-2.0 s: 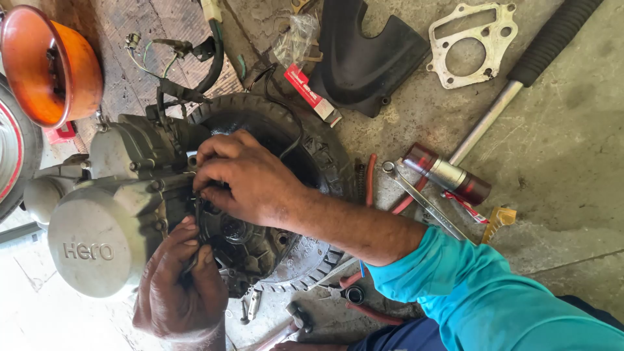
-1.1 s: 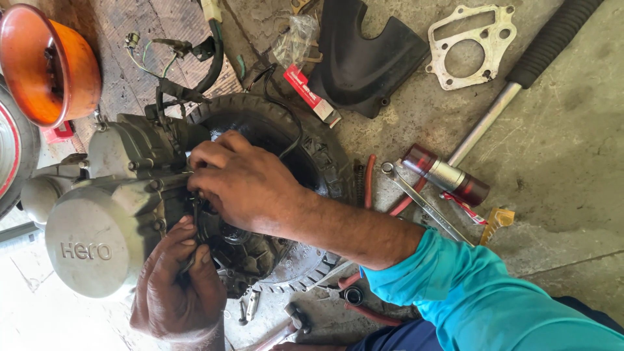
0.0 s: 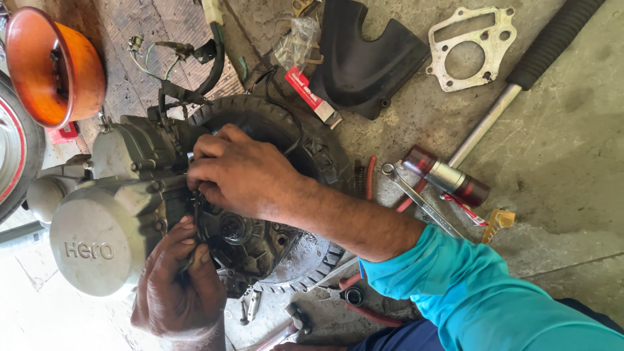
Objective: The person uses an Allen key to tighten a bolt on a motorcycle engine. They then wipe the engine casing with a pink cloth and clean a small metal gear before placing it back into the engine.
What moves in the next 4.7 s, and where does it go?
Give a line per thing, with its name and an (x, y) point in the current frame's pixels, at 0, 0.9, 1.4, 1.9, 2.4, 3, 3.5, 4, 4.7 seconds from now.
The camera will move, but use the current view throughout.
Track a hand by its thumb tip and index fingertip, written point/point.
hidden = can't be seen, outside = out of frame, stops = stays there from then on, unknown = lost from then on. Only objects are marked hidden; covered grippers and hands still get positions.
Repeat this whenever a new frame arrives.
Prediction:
right hand: (208, 197)/(197, 183) (217, 204)/(198, 191) (213, 202)/(191, 164) (213, 203)/(183, 166) (212, 202)/(190, 157) (214, 207)/(185, 154) (211, 202)/(189, 154) (210, 209)/(201, 181) (210, 204)/(203, 189)

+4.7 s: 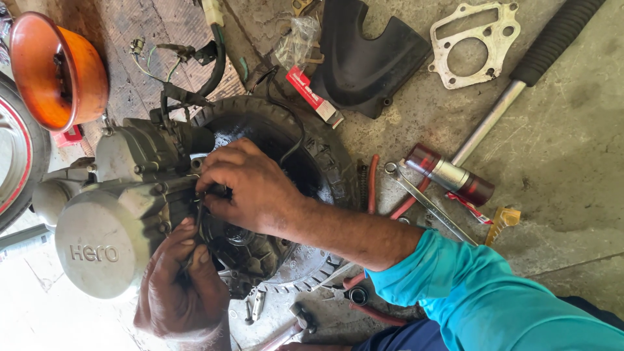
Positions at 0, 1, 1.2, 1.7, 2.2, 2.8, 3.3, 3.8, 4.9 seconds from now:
L-shaped metal Allen key: (188, 265) (156, 265) (151, 265) (167, 248) (238, 156) (246, 159) (241, 157) (242, 164) (241, 164)
right hand: (211, 206)/(204, 191) (209, 199)/(207, 176) (212, 201)/(207, 190) (219, 186)/(191, 156) (216, 183)/(208, 172) (223, 188)/(216, 178) (217, 191)/(212, 177) (216, 193)/(209, 179) (215, 188)/(206, 174)

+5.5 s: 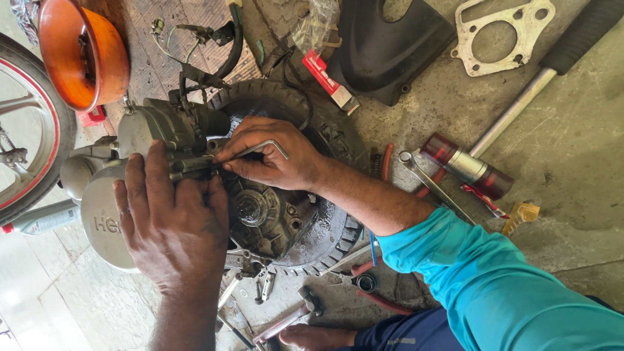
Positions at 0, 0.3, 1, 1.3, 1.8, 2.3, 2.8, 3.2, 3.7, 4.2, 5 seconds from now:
L-shaped metal Allen key: (253, 148) (254, 148) (257, 157) (255, 156) (261, 150) (258, 162) (255, 168) (255, 162) (257, 168) stops

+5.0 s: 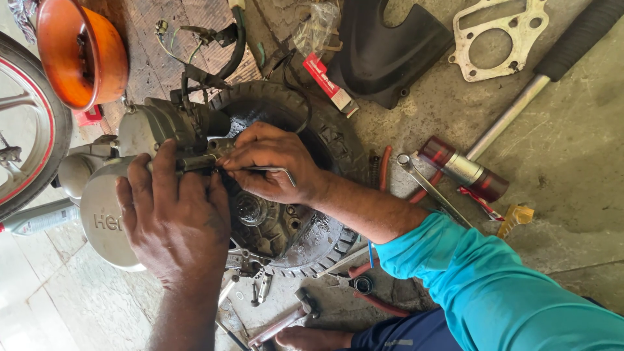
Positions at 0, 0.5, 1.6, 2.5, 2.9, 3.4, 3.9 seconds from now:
L-shaped metal Allen key: (261, 169) (260, 172) (260, 187) (264, 172) (265, 170) (268, 167) (287, 109)
left hand: (217, 176)/(196, 185) (216, 176)/(195, 186) (215, 179)/(192, 185) (206, 186)/(199, 181) (207, 185)/(204, 180) (177, 179)/(190, 171) (162, 213)/(172, 195)
right hand: (230, 180)/(228, 166) (230, 182)/(227, 167) (230, 190)/(228, 175) (231, 175)/(230, 162) (232, 172)/(229, 161) (234, 167)/(229, 158) (248, 131)/(246, 109)

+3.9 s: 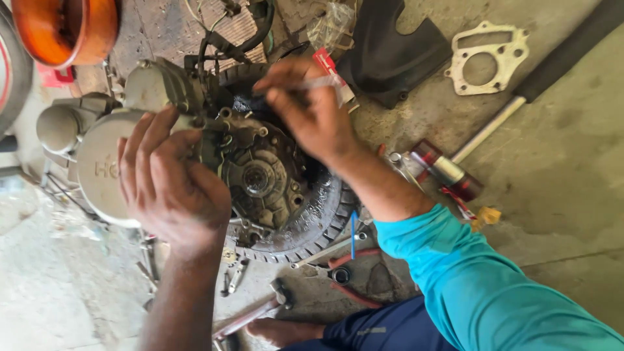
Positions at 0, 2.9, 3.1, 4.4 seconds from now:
pink cloth: hidden hidden outside (252, 183)
right hand: (271, 96)/(273, 75) outside outside/(22, 294) (253, 188)/(247, 169)

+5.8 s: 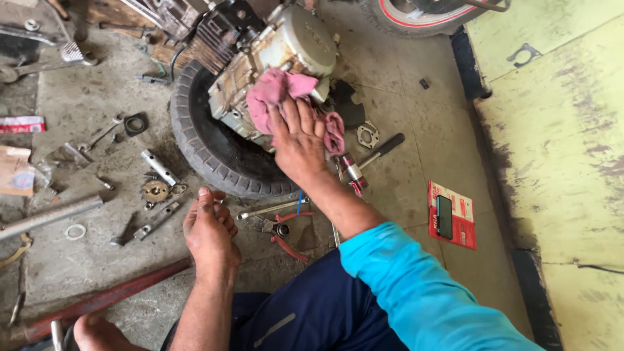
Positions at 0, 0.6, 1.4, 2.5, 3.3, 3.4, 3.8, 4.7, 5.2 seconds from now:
pink cloth: (280, 98) (312, 101) (385, 72) (306, 52) (292, 53) (277, 47) (329, 73) (295, 73) (253, 89)
left hand: (204, 189)/(222, 198) (207, 190)/(224, 198) (213, 185)/(229, 191) (205, 179)/(223, 187) (201, 181)/(219, 188) (202, 180)/(219, 187) (198, 179)/(216, 187) (203, 178)/(220, 185) (201, 175)/(220, 183)
right hand: (281, 135)/(274, 106) (308, 117)/(318, 89) (389, 42)/(406, 13) (304, 56)/(314, 20) (283, 60)/(290, 25) (277, 68)/(290, 16) (326, 71)/(328, 46) (291, 88)/(315, 52) (278, 108)/(258, 85)

